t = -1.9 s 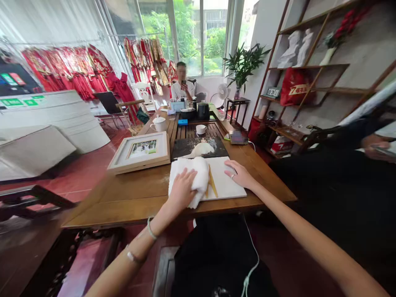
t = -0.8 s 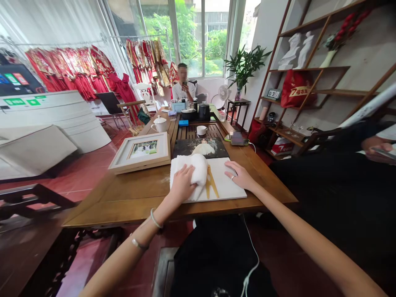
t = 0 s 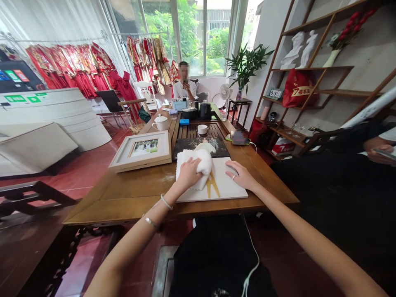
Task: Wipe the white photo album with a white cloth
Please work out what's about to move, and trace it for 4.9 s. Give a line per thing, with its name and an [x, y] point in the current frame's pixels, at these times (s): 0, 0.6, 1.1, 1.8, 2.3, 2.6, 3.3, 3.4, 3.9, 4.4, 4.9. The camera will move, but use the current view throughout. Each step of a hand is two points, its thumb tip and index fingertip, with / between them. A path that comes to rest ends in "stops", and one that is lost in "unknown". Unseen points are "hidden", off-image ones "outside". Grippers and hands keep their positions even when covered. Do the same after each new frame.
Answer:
white cloth: [195, 167] [207, 189] [207, 170] [217, 181] [216, 188] [214, 173] [210, 198] [208, 201] [191, 170] [192, 196] [194, 169]
left hand: [199, 174]/[201, 161] [212, 207]/[217, 185] [207, 176]/[215, 166] [223, 190]/[224, 181] [218, 196]/[223, 183] [212, 182]/[225, 168] [207, 213]/[225, 198] [203, 217]/[222, 200] [191, 176]/[195, 161] [186, 208]/[197, 185] [194, 175]/[198, 161]

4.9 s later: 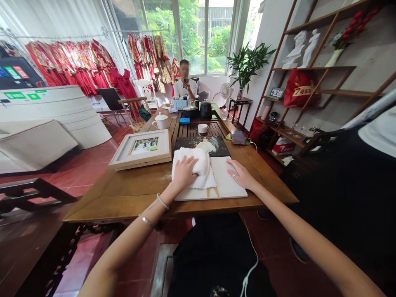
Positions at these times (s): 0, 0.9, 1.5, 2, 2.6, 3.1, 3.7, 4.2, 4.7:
white cloth: [194, 167] [209, 180] [211, 171] [215, 190] [214, 170] [216, 200] [192, 168] [192, 180] [192, 179]
left hand: [195, 174]/[198, 160] [208, 188]/[212, 170] [213, 179]/[218, 168] [214, 196]/[222, 181] [212, 173]/[221, 166] [213, 212]/[225, 194] [192, 174]/[195, 160] [189, 188]/[195, 171] [188, 187]/[195, 169]

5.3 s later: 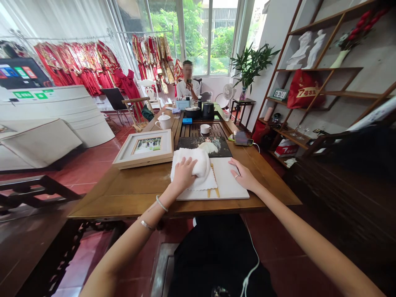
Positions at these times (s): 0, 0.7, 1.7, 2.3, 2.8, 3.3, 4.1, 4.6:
white cloth: [194, 168] [192, 174] [216, 183] [199, 186] [198, 168] [199, 192] [212, 172] [220, 191]
left hand: [193, 175]/[196, 161] [193, 182]/[196, 165] [217, 192]/[228, 179] [191, 194]/[203, 176] [196, 175]/[202, 160] [194, 206]/[203, 182] [217, 179]/[220, 163] [224, 203]/[230, 182]

